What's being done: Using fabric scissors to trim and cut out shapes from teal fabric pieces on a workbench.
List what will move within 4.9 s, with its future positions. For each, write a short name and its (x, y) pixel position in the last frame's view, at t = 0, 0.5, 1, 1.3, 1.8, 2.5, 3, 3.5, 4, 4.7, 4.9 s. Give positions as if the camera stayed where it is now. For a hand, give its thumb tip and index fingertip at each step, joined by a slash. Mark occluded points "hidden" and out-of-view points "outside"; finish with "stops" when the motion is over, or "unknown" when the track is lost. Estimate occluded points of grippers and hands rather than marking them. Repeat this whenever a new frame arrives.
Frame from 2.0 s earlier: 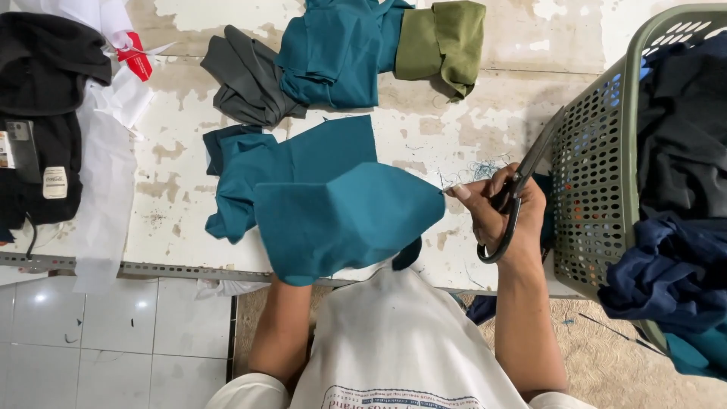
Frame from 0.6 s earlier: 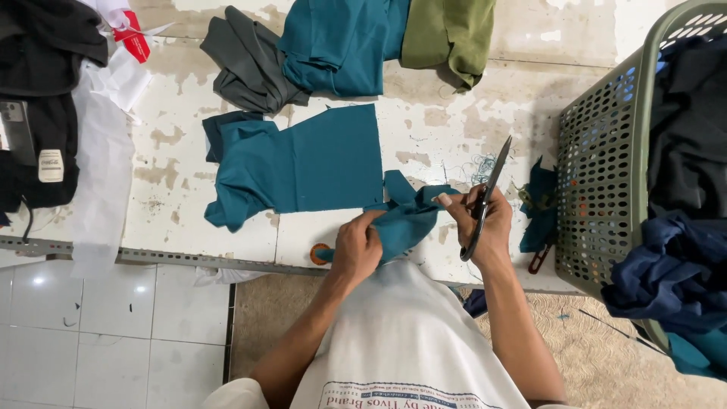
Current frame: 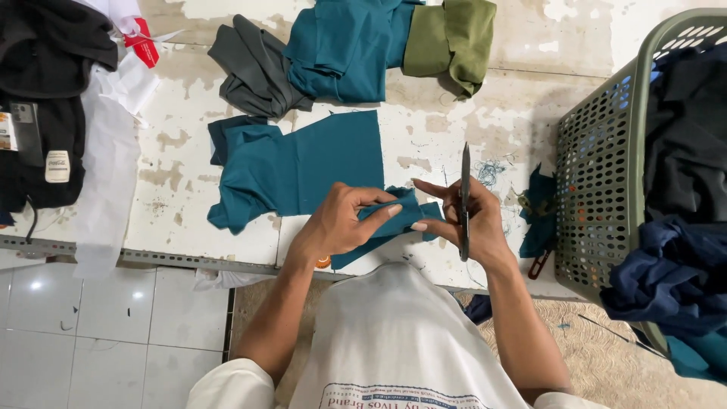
black fabric scissors: (465, 201) (479, 200) (470, 195) (472, 196) (463, 188) (465, 165) (447, 235) (430, 243) (430, 242) (434, 233) (434, 232)
teal fabric piece: (389, 223) (388, 221) (389, 220) (387, 219) (387, 225) (382, 219) (383, 209) (362, 184) (357, 180) stops
left hand: (393, 207)/(401, 208) (398, 210)/(401, 202) (399, 213)/(403, 201) (402, 221)/(402, 206) (402, 217)/(408, 210) (406, 205)/(411, 201) (387, 187)/(402, 175) (389, 177)/(399, 170) stops
right hand: (412, 222)/(442, 210) (429, 201)/(456, 207) (415, 202)/(445, 205) (421, 199)/(450, 205) (430, 207)/(452, 199) (432, 177)/(453, 172) (441, 243)/(420, 240) (415, 244)/(403, 241) (415, 238)/(405, 244) (422, 235)/(414, 254) (422, 234)/(414, 255)

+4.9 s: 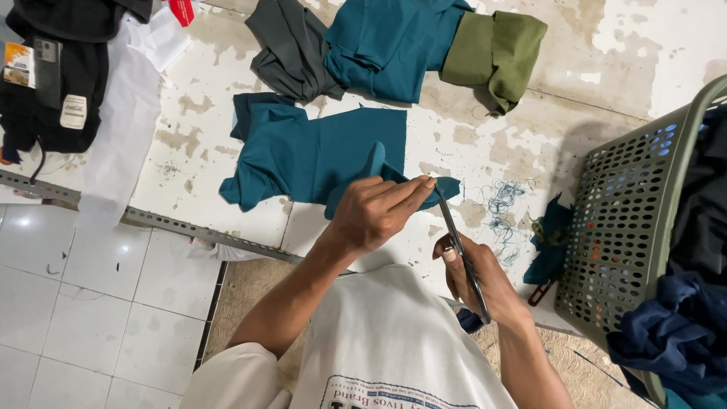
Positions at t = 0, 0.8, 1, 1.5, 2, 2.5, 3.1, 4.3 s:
black fabric scissors: (460, 250) (504, 233) (547, 221) (490, 239) (454, 190) (475, 146) (484, 147) (488, 172)
teal fabric piece: (392, 184) (397, 204) (379, 207) (368, 206) (382, 204) (390, 177) (397, 167) (391, 184)
left hand: (422, 188)/(436, 185) (412, 179)/(421, 172) (394, 161)/(400, 154) (398, 160)/(399, 149) (417, 191)/(426, 194) (420, 247)/(415, 233) (369, 188)/(408, 199) (405, 189)/(425, 204)
right hand: (448, 250)/(435, 269) (508, 240)/(468, 224) (562, 212)/(515, 212) (505, 218)/(472, 227) (453, 179)/(428, 186) (425, 158)/(447, 147) (427, 164)/(449, 151) (433, 187)/(455, 173)

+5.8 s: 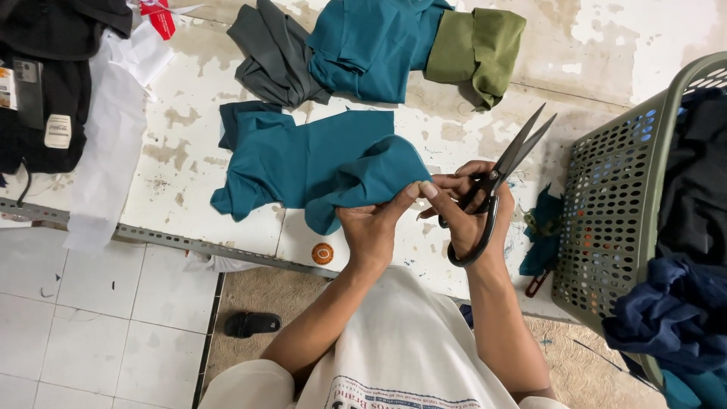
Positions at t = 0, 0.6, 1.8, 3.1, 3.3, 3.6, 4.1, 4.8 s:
black fabric scissors: (495, 178) (470, 162) (465, 198) (448, 134) (452, 116) (448, 81) (435, 154) (462, 143)
teal fabric piece: (373, 182) (375, 182) (359, 179) (388, 168) (381, 159) (353, 139) (351, 148) (353, 155)
left hand: (416, 191)/(403, 175) (402, 188)/(401, 187) (405, 180)/(387, 173) (332, 185)/(362, 193) (345, 171)/(350, 172) (312, 129)/(314, 142) (319, 134)/(313, 153) (304, 145)/(305, 156)
right hand: (426, 186)/(457, 173) (412, 171)/(437, 162) (450, 198)/(431, 189) (408, 141)/(424, 135) (413, 121)/(427, 113) (405, 87)/(419, 97) (398, 148)/(416, 147) (416, 153)/(438, 145)

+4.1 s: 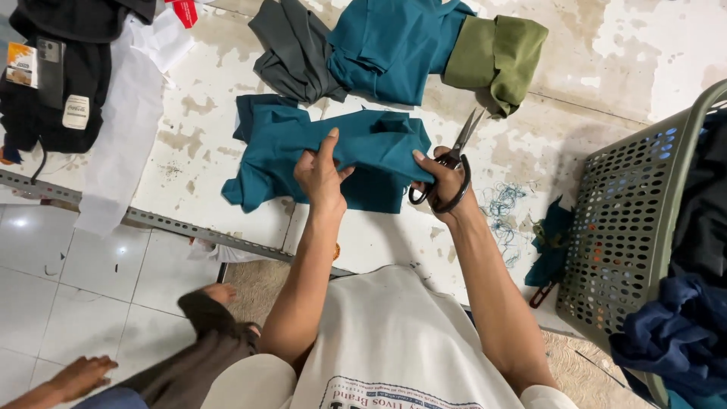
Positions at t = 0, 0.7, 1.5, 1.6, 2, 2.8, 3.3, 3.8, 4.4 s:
black fabric scissors: (452, 159) (482, 150) (516, 106) (510, 109) (476, 133) (536, 173) (543, 192) (545, 200) (474, 260)
teal fabric piece: (369, 148) (371, 155) (370, 130) (370, 134) (396, 164) (383, 182) (386, 186) (390, 180) (401, 178)
left hand: (339, 131)/(332, 150) (323, 141)/(322, 153) (246, 91)/(266, 121) (256, 129)/(289, 160) (378, 182)/(421, 173) (444, 178)/(432, 160) (450, 191)/(438, 173) (445, 196)/(428, 169) (452, 201)/(437, 168)
right hand: (416, 150)/(433, 150) (436, 157)/(457, 150) (453, 135)/(481, 114) (446, 139)/(473, 116) (428, 173)/(444, 145) (462, 190)/(490, 179) (464, 202)/(498, 192) (465, 207)/(497, 197) (461, 299)/(435, 240)

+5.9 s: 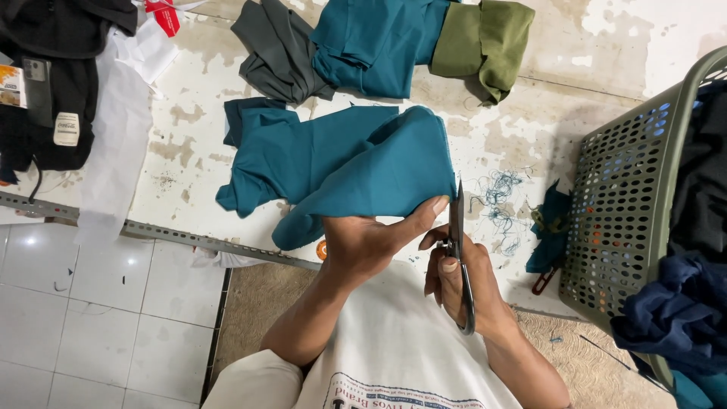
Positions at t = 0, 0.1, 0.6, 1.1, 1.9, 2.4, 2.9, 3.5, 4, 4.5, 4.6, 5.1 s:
black fabric scissors: (458, 252) (458, 253) (457, 252) (456, 252) (454, 246) (477, 236) (497, 224) (472, 176) (460, 161) (441, 177) (438, 178) (431, 178)
teal fabric piece: (381, 176) (381, 177) (380, 177) (380, 176) (380, 172) (377, 170) (375, 166) (382, 222) (338, 216) (333, 178) (334, 178) (328, 168)
left hand: (430, 199)/(414, 164) (430, 199)/(414, 166) (433, 205)/(422, 196) (431, 199)/(418, 184) (431, 197)/(414, 170) (437, 199)/(416, 172) (419, 193)/(406, 153) (375, 287)/(386, 193) (321, 246)/(321, 187) (278, 208)/(280, 175) (277, 204)/(276, 176) (280, 186)/(280, 180)
right hand: (448, 260)/(421, 246) (447, 259)/(420, 248) (446, 261)/(419, 248) (449, 260)/(419, 249) (440, 263)/(417, 251) (473, 249)/(448, 213) (492, 208)/(475, 214) (449, 154)/(445, 170) (411, 167)/(439, 159) (393, 211)/(422, 190) (391, 205)/(419, 190) (381, 214)/(408, 190)

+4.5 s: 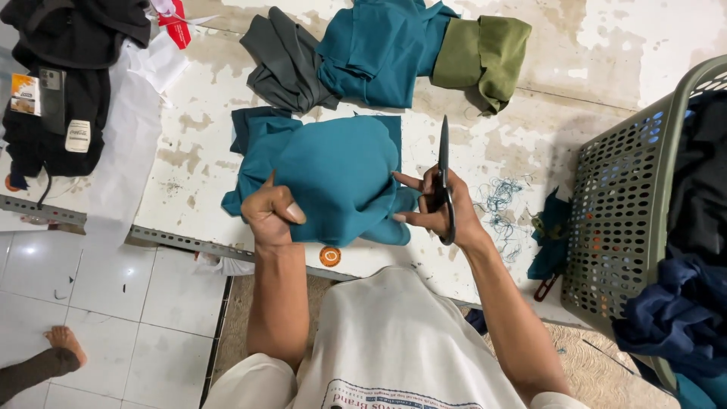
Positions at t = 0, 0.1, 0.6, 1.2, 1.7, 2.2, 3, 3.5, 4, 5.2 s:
black fabric scissors: (443, 180) (440, 181) (434, 180) (438, 172) (442, 134) (460, 127) (460, 168) (461, 172) (474, 172) (450, 267)
teal fabric piece: (338, 182) (339, 181) (334, 171) (373, 187) (381, 201) (388, 193) (386, 184) (390, 193) (395, 185) (406, 183)
left hand: (285, 210)/(288, 178) (284, 206)/(283, 179) (288, 187)/(289, 181) (294, 84)/(325, 65) (391, 195)/(364, 164) (391, 184)/(386, 176) (375, 167)/(374, 170) (405, 181)/(417, 188) (411, 194)/(411, 209) (423, 205)/(423, 183)
right hand: (397, 214)/(425, 193) (395, 207)/(422, 192) (385, 215)/(411, 192) (390, 195)/(419, 184) (390, 147)/(420, 142) (413, 139)/(438, 131) (405, 187)/(434, 174) (407, 194)/(435, 180) (420, 201)/(448, 188) (448, 293)/(418, 261)

